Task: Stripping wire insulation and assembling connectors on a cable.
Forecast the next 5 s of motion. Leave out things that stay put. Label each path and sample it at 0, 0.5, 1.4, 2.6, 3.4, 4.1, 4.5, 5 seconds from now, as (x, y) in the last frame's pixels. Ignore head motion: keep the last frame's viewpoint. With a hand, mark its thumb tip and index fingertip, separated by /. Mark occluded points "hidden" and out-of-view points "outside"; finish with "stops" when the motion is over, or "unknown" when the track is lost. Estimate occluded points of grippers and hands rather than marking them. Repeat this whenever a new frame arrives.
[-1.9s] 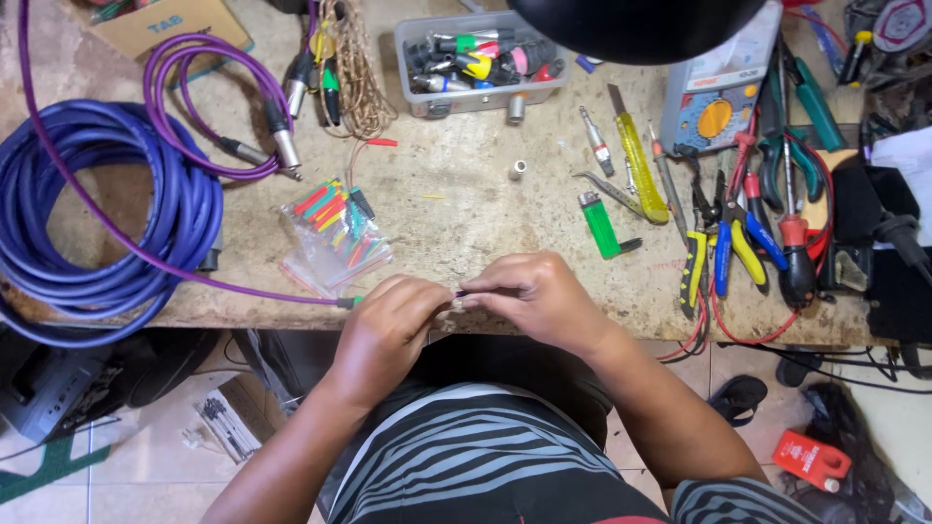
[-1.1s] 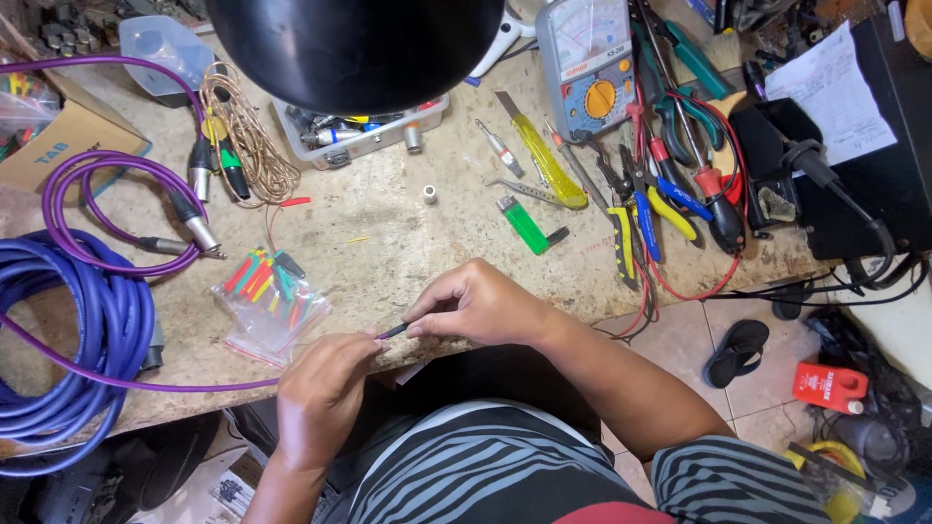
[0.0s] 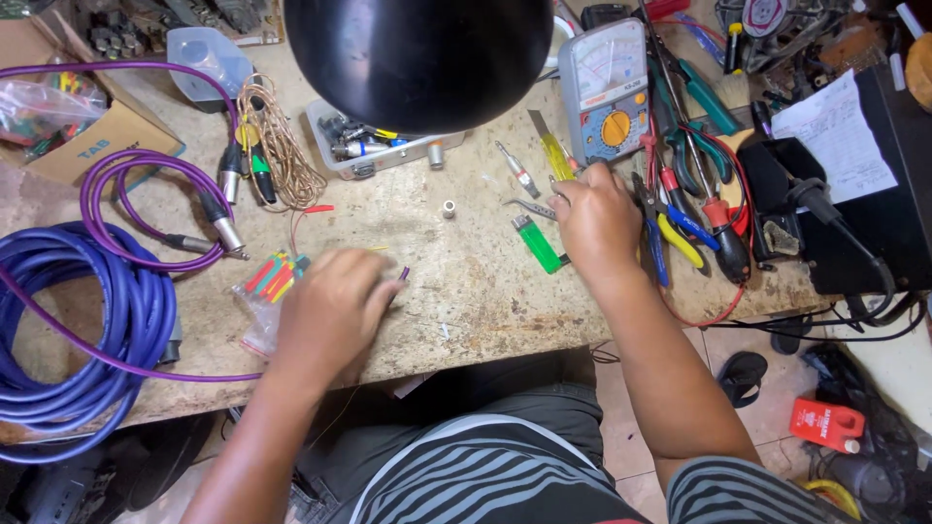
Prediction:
long purple cable: (66, 333) (32, 303) stops
clear plastic box of connectors: (382, 143) (388, 128) (375, 154) (366, 155) (360, 142) stops
small silver plug: hidden hidden (403, 209) (392, 191) (394, 192) stops
left hand: (395, 283)/(392, 266) (382, 163)/(378, 156) (382, 185)/(397, 171) (395, 208)/(409, 180) (395, 191)/(403, 198) (390, 190)/(411, 192) (401, 193)/(406, 191) (390, 202)/(398, 207)
right hand: (554, 205)/(559, 194) (566, 225)/(569, 211) (412, 223)/(422, 213) (395, 191)/(395, 194) (455, 140)/(464, 147) (454, 118)/(470, 94) (448, 115)/(459, 98) (411, 141)/(418, 129)

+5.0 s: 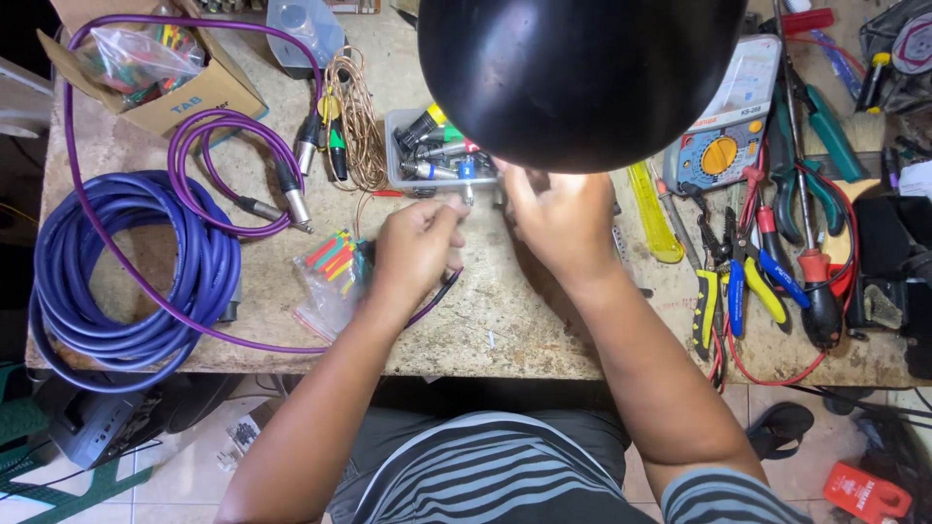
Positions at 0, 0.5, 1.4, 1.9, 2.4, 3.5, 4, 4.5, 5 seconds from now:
long purple cable: (109, 247) (109, 247) (109, 247) (109, 247) (127, 274) (112, 260) (118, 270) (137, 267) (135, 259)
black heat-shrink tube: (443, 291) (443, 291) (443, 291) (443, 291) (474, 307) (440, 352) (442, 318) (443, 286) (397, 281)
clear plastic box of connectors: (444, 151) (480, 167) (499, 159) (471, 150) stops
small silver plug: (467, 192) (490, 185) stops
left hand: (456, 204)/(462, 208) (446, 137)/(463, 98) (458, 143)/(474, 138) (450, 216)/(444, 204) (469, 318)/(466, 310) (477, 358)/(469, 356) (441, 367)/(434, 364) (426, 322)/(422, 300) (362, 268)/(370, 257)
right hand: (494, 152)/(504, 140) (532, 162)/(521, 148) (480, 185)/(495, 184) (589, 272)/(595, 257) (482, 314)/(473, 301) (471, 356)/(471, 337) (448, 358)/(449, 347) (452, 278)/(447, 265) (384, 275)/(376, 278)

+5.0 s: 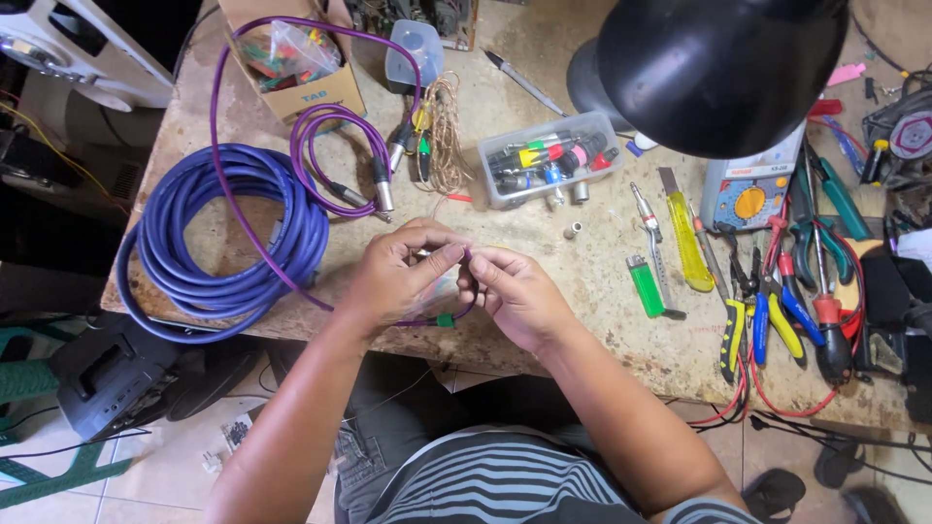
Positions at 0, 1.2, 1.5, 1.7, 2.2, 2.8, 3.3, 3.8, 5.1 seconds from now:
long purple cable: (240, 218) (298, 190) (333, 229) (321, 211) (320, 229) (320, 230) (319, 232) (324, 234) (316, 242)
black heat-shrink tube: (469, 271) hidden hidden hidden (501, 309) stops
yellow utility knife: (686, 234) (686, 234) (686, 234) (686, 234) (692, 230) (580, 336) (562, 324) (563, 337) (561, 340)
left hand: (462, 244)/(467, 237) (483, 257)/(499, 271) (521, 299)/(541, 291) (529, 303)/(545, 291) (528, 305)/(529, 291) stops
right hand: (470, 258)/(461, 260) (499, 305)/(498, 291) (690, 272)/(697, 251) (678, 256)/(686, 237) (687, 260)/(699, 225) (595, 337)/(567, 328) (565, 345)/(565, 312) (558, 353)/(558, 322) (555, 355)/(557, 325)

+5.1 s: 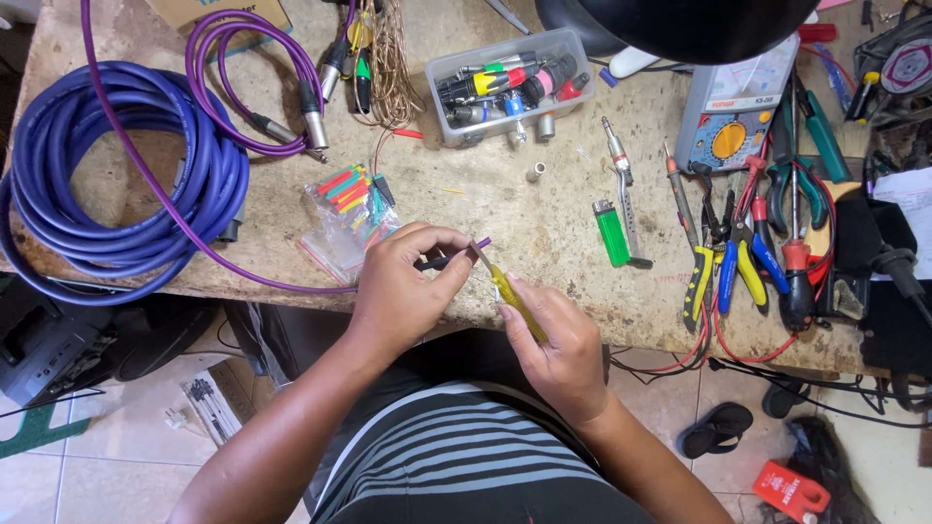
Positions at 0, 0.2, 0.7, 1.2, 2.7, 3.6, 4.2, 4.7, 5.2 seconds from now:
yellow utility knife: (508, 293) (509, 291) (510, 291) (507, 290) (519, 286) (520, 279) (513, 274) stops

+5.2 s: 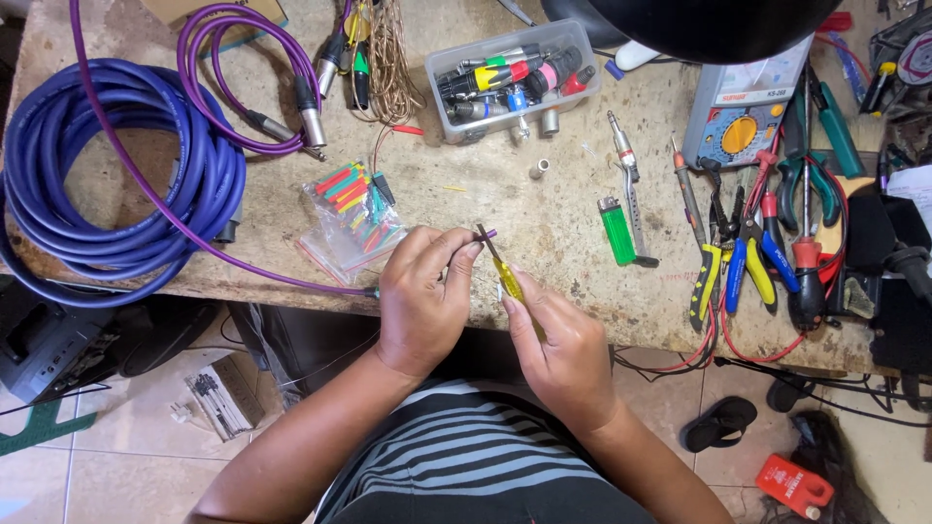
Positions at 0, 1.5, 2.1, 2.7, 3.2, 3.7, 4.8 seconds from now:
long purple cable: (134, 175) (135, 167) (137, 166) (118, 161) (150, 149) (165, 133) (150, 139)
yellow utility knife: (510, 281) (516, 278) (517, 276) (523, 273) (513, 275) (547, 238) (538, 255)
green and black connector boot: (373, 293) (380, 289) (378, 290) (390, 264) hidden hidden hidden
left hand: (475, 241)/(477, 235) (479, 238)/(482, 231) (481, 238)/(480, 242) (495, 246)/(493, 275) (482, 244)/(488, 281) (504, 270)/(508, 261) (510, 280)/(519, 246)
right hand: (512, 300)/(508, 264) (516, 297)/(511, 265) (520, 297)/(514, 263) (529, 295)/(519, 260) (522, 292)/(512, 259) (516, 255)/(513, 252) (511, 259)/(508, 278)

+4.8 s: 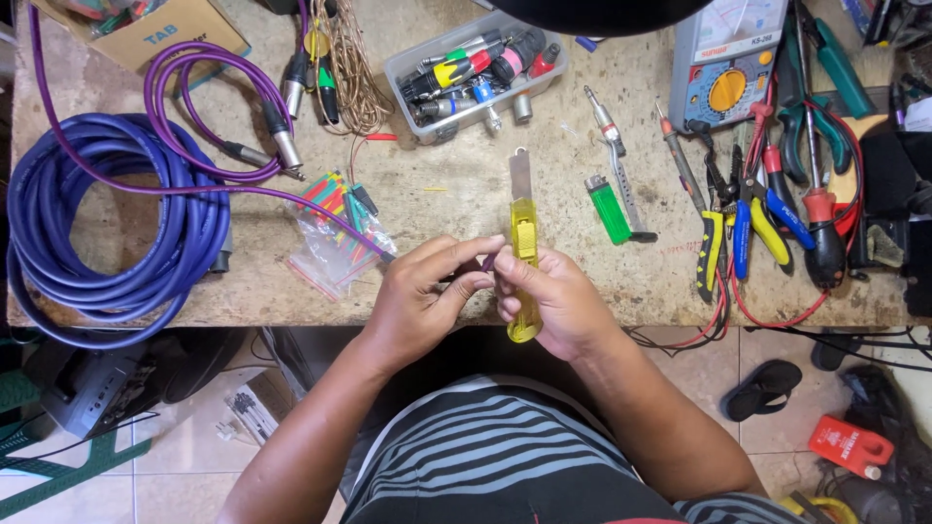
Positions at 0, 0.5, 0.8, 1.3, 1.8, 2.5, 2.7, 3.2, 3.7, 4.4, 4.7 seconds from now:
long purple cable: (119, 188) (123, 188) (124, 186) (125, 177) (125, 176) (116, 169) (124, 164) (115, 168) (109, 170) (118, 165) (119, 166)
yellow utility knife: (524, 245) (523, 285) (522, 288) (514, 286) (513, 291) (509, 287) (544, 277) (537, 256) (536, 250) (497, 273) (498, 270)
left hand: (493, 275)/(498, 240) (481, 275)/(483, 247) (480, 277)/(486, 251) (488, 280)/(493, 257) (478, 277)/(480, 255) (472, 280)/(476, 261) (468, 270)/(475, 235) (466, 270)/(479, 274) (473, 279)/(475, 276) (461, 252)/(458, 247) (462, 252)/(458, 244)
right hand: (497, 253)/(497, 272) (524, 296)/(509, 275) (520, 302)/(508, 273) (521, 302)/(506, 276) (516, 307)/(502, 279) (520, 310)/(504, 279) (501, 298)/(507, 267) (486, 261)/(484, 265) (489, 256)/(480, 263) (490, 285)/(484, 257) (492, 282)/(489, 253)

